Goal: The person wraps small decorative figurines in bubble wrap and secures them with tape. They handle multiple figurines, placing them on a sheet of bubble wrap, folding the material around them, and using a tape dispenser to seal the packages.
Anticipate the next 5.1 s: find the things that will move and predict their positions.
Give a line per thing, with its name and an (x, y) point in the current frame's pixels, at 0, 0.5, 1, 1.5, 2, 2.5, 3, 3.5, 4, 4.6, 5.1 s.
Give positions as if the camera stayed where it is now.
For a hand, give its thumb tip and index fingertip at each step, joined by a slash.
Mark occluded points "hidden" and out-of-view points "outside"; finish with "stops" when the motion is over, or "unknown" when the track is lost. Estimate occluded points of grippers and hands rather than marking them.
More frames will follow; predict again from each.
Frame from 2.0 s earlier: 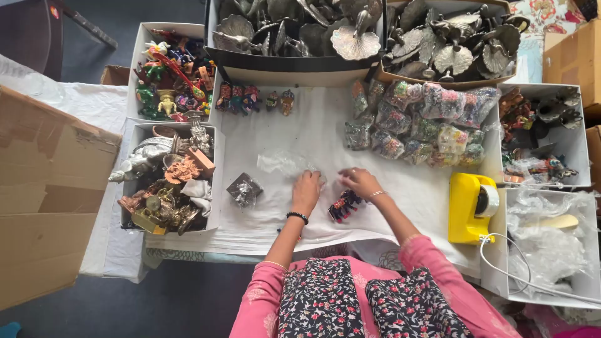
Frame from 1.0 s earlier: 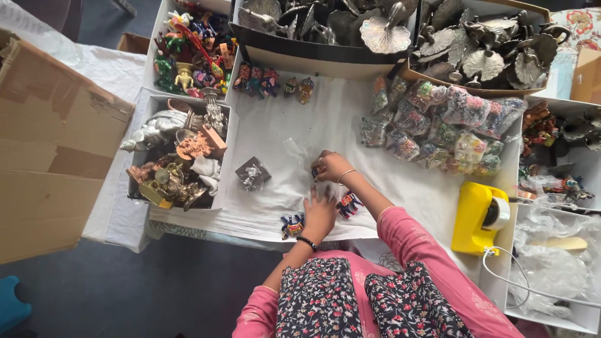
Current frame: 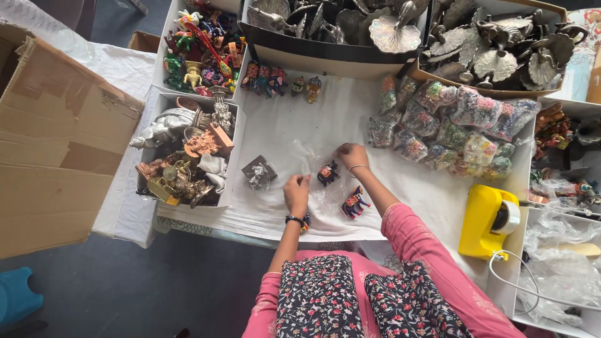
small dark painted elephant figurine: (328, 174) (328, 174) (328, 174) (328, 174) (328, 167) (321, 167) (321, 167) (328, 168) (322, 159) stops
clear bubble wrap sheet: (317, 172) (319, 168) (318, 166) (320, 162) (320, 157) (319, 161) (313, 153) stops
left hand: (308, 175)/(303, 178) (305, 179)/(296, 173) (321, 216)/(317, 197) (307, 177)/(297, 173) (329, 179)/(322, 161) (309, 145)/(301, 145) (288, 141)/(285, 144) (317, 145)/(310, 141) (313, 141)/(314, 141) (306, 148)/(305, 142) (311, 147)/(307, 136)
right hand: (335, 154)/(338, 151) (354, 163)/(338, 158) (347, 175)/(348, 170) (342, 159)/(346, 159) (330, 147)/(339, 135) (317, 136)/(319, 133) (332, 127)/(332, 129) (326, 155)/(328, 143) (323, 183)/(319, 163) (331, 141)/(331, 137) (323, 140)/(325, 137)

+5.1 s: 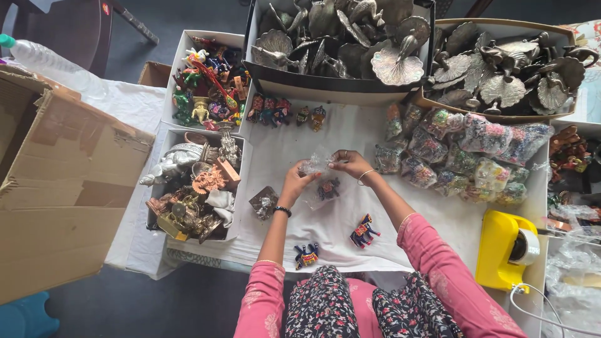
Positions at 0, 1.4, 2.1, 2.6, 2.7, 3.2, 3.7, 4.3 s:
clear bubble wrap sheet: (321, 177) (332, 192) (323, 196) (328, 194) (328, 194) (325, 195) (329, 192) (330, 191)
left hand: (319, 175)/(314, 164) (331, 201)/(327, 185) (335, 214)/(339, 213) (331, 197)/(329, 195) (331, 197)/(330, 195) (332, 199)/(332, 195) (334, 197)/(334, 194) (331, 199)/(332, 200)
right hand: (330, 167)/(332, 164) (341, 196)/(342, 193) (346, 215)/(337, 199) (353, 198)/(345, 195) (348, 184)/(343, 189) (334, 194)/(334, 191) (339, 180)/(341, 178) (345, 171)/(342, 172)

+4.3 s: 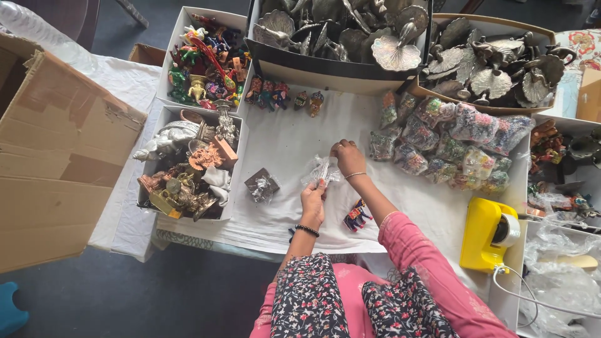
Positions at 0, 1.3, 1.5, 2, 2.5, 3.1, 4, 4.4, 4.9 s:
small dark painted elephant figurine: (321, 176) (329, 175) (329, 174) (328, 174) (330, 171) (335, 163) (328, 163) stops
clear bubble wrap sheet: (322, 172) (332, 175) (335, 175) (333, 175) (334, 176) (337, 160) (326, 153) (326, 158) (322, 159)
left hand: (323, 180)/(324, 181) (319, 168)/(328, 161) (320, 171)/(329, 168) (324, 176)/(329, 175) (321, 185)/(324, 187) (330, 172)/(334, 170) (316, 139)/(297, 129) (308, 138)/(304, 133) (300, 142)/(309, 141)
right hand: (338, 152)/(335, 152) (349, 188)/(346, 184) (357, 173)/(349, 167) (333, 161)/(337, 160) (365, 129)/(363, 127) (450, 56)/(453, 58) (340, 134)/(346, 125) (343, 136)/(341, 131) (348, 146)/(334, 146)

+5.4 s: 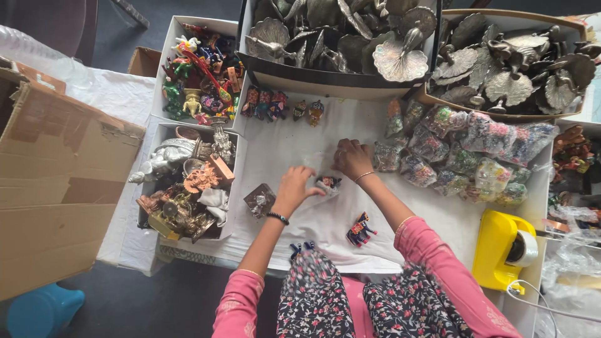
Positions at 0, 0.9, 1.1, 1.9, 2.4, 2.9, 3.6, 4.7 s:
small dark painted elephant figurine: (328, 183) (326, 185) (326, 184) (327, 189) (327, 189) (327, 193) (335, 195) (328, 183)
clear bubble wrap sheet: (324, 176) (329, 178) (329, 181) (332, 177) (328, 186) (327, 193) (344, 202) (338, 185)
left hand: (324, 192)/(314, 175) (325, 178)/(327, 174) (325, 176)/(327, 169) (325, 179)/(323, 177) (326, 180)/(329, 168) (315, 202)/(320, 199) (329, 197)/(330, 197) (323, 188)/(331, 189)
right hand: (333, 168)/(337, 161) (334, 161)/(334, 153) (335, 178)/(340, 171) (341, 187)/(336, 152) (333, 189)/(334, 182) (340, 198)/(335, 196) (382, 235)/(376, 222) (508, 285)/(512, 284)

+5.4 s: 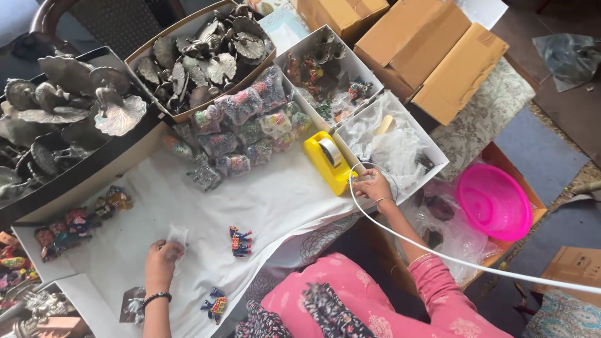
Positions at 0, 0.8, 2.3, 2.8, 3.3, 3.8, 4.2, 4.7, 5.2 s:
small dark painted elephant figurine: (175, 248) (174, 251) (171, 251) (178, 254) (178, 250) (217, 216) (214, 227) (204, 229) (220, 217)
clear bubble wrap sheet: (177, 238) (174, 240) (161, 242) (165, 246) (167, 242) (208, 211) (207, 220) (198, 220) (216, 214)
left hand: (178, 254)/(178, 247) (183, 251)/(179, 246) (184, 253)/(168, 249) (188, 257)/(167, 250) (191, 253)/(167, 245) (204, 259)/(183, 247) (212, 246)/(215, 236) (214, 245)/(205, 239) (210, 248)/(179, 239)
right hand: (353, 185)/(363, 175) (349, 186)/(355, 186) (179, 242)/(179, 225) (186, 239)/(185, 232) (183, 235)/(180, 235) (212, 202)/(210, 207) (216, 212)/(215, 216) (211, 219)/(210, 219) (221, 202)/(223, 212)

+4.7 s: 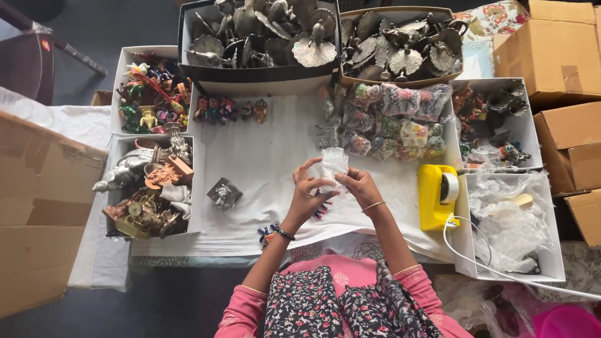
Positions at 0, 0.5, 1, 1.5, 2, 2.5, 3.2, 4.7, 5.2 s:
small dark painted elephant figurine: (333, 178) (338, 179) (328, 185) (327, 185) (326, 181) (323, 177) (319, 180) (328, 191) (330, 196)
clear bubble wrap sheet: (334, 169) (337, 175) (328, 178) (325, 177) (326, 174) (321, 169) (319, 173) (328, 189) (331, 198)
left hand: (337, 196)/(335, 186) (333, 196)/(318, 172) (328, 188)/(323, 177) (316, 175)/(324, 176) (319, 177)/(322, 177) (313, 181)/(316, 174) (313, 184)/(311, 182) (327, 206)/(327, 191) (330, 205)/(331, 198)
right hand: (339, 176)/(336, 175) (349, 169)/(344, 177) (338, 174)/(336, 171) (336, 169)/(337, 161) (330, 185)/(333, 163) (332, 180)/(334, 182) (325, 183)/(331, 178) (339, 191)/(329, 173) (329, 194)/(318, 184)

